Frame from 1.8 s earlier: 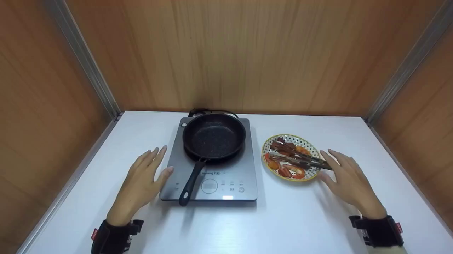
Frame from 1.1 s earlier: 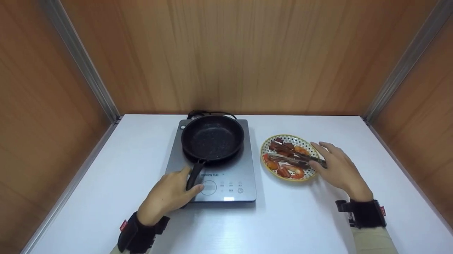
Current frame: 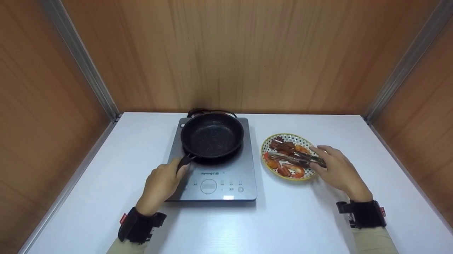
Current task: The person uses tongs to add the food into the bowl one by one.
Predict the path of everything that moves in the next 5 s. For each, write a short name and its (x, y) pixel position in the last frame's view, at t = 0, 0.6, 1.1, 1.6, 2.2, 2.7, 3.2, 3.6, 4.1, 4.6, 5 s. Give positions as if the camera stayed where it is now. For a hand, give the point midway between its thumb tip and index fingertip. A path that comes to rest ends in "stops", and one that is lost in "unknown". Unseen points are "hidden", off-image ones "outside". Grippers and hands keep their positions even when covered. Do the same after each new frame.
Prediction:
metal tongs: (298, 157) (298, 157) (298, 158) (300, 155) (322, 155) (319, 161) (318, 162) (317, 162) (319, 161) (321, 156) (311, 149)
long brown meat piece: (299, 162) (299, 162) (299, 162) (299, 162) (299, 162) (299, 162) (298, 160) (298, 160) (298, 160) (299, 154) (288, 145)
right hand: (308, 156) (307, 156) (303, 159) (308, 159) (327, 164) (325, 169) (324, 169) (325, 169) (326, 167) (327, 162) (318, 155)

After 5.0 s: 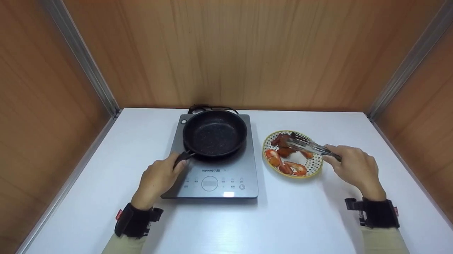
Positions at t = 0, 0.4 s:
metal tongs: (314, 147) (282, 139)
long brown meat piece: (290, 143) (259, 133)
right hand: (321, 153) (289, 143)

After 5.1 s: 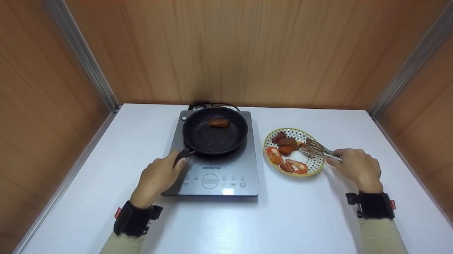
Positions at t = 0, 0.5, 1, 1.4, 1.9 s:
metal tongs: (323, 152) (324, 151) (324, 152) (325, 150) (317, 142)
orange chicken wing: (306, 147) (305, 146) (304, 145) (305, 143) (298, 133)

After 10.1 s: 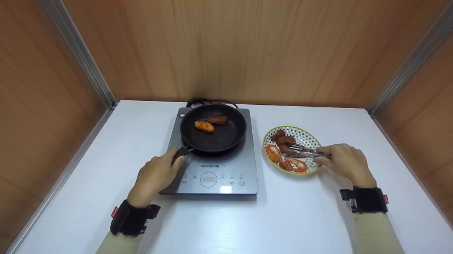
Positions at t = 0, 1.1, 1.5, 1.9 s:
metal tongs: (309, 152) (309, 143) (301, 140) (283, 131)
orange-brown chicken drumstick: (287, 150) (285, 139) (280, 134) (263, 124)
right hand: (312, 155) (314, 148) (307, 144) (289, 135)

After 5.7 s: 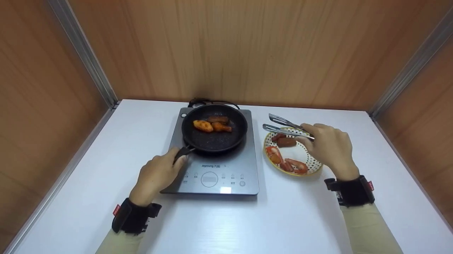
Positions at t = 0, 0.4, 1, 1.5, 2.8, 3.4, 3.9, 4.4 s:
metal tongs: (290, 128) (303, 136) (309, 142) (306, 145) (307, 147) stops
right hand: (296, 134) (310, 141) (313, 147) (310, 149) (311, 151) stops

